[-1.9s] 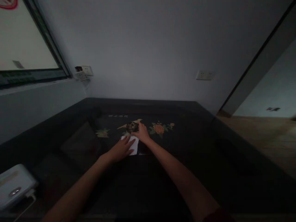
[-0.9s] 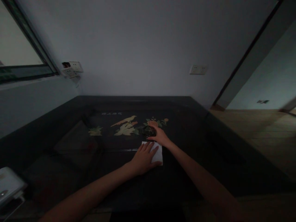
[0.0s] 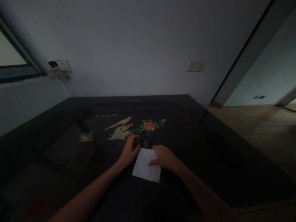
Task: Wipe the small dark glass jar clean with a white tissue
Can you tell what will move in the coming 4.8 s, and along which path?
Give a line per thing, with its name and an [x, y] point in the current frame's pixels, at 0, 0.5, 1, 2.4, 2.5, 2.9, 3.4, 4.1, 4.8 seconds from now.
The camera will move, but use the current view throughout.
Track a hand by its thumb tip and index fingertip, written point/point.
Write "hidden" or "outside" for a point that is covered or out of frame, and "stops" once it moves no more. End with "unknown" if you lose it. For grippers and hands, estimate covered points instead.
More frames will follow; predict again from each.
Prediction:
white tissue: [147, 165] [162, 135] [161, 127] [159, 126] [156, 130] [150, 140] [152, 139] [152, 147] [152, 144]
left hand: [138, 145]/[140, 137] [138, 144]/[138, 136] [140, 143]/[140, 132] [149, 146]/[143, 131] [149, 145]/[143, 131] [149, 145]/[141, 130] [150, 146]/[142, 130] [150, 148]/[144, 131] [144, 138]/[145, 131]
right hand: [149, 166]/[152, 155] [165, 137]/[165, 134] [163, 132]/[162, 129] [160, 133]/[159, 129] [158, 136]/[155, 133] [148, 147]/[148, 137] [155, 143]/[146, 135] [149, 148]/[145, 145] [150, 146]/[145, 140]

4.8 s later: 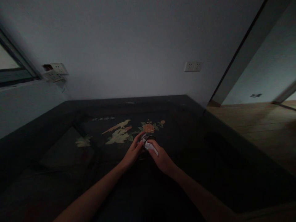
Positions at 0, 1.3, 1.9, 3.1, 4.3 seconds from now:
white tissue: [151, 147] [146, 153] [146, 153] [150, 152] [149, 152]
right hand: [149, 149]/[144, 143] [147, 155]/[141, 146] [147, 155]/[141, 146] [150, 152]/[143, 147] [150, 153]/[142, 146]

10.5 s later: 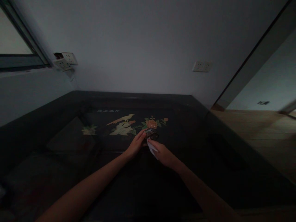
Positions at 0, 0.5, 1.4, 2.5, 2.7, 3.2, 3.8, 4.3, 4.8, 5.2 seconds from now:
white tissue: [153, 149] [151, 148] [156, 145] [150, 142] [151, 140] [152, 146] [152, 142] [153, 145] [151, 144] [150, 144]
left hand: [146, 133]/[149, 130] [145, 132]/[148, 130] [146, 133]/[149, 129] [140, 128]/[147, 130] [141, 129]/[148, 130] [145, 133]/[149, 132] stops
right hand: [152, 149]/[145, 141] [151, 148]/[145, 139] [153, 145]/[150, 134] [153, 145]/[145, 138] [153, 143]/[147, 136] [151, 146]/[145, 135] [152, 145]/[145, 140] [149, 145]/[145, 136] [153, 146]/[147, 140] [151, 146]/[146, 139]

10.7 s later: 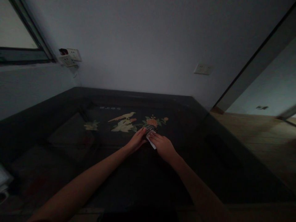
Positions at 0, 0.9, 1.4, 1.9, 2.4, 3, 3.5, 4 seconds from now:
right hand: [155, 143]/[147, 138] [152, 145]/[144, 137] [154, 146]/[146, 138] [148, 142]/[145, 133] [154, 143]/[146, 136] [149, 144]/[145, 131] [153, 143]/[145, 137] [151, 144]/[144, 135]

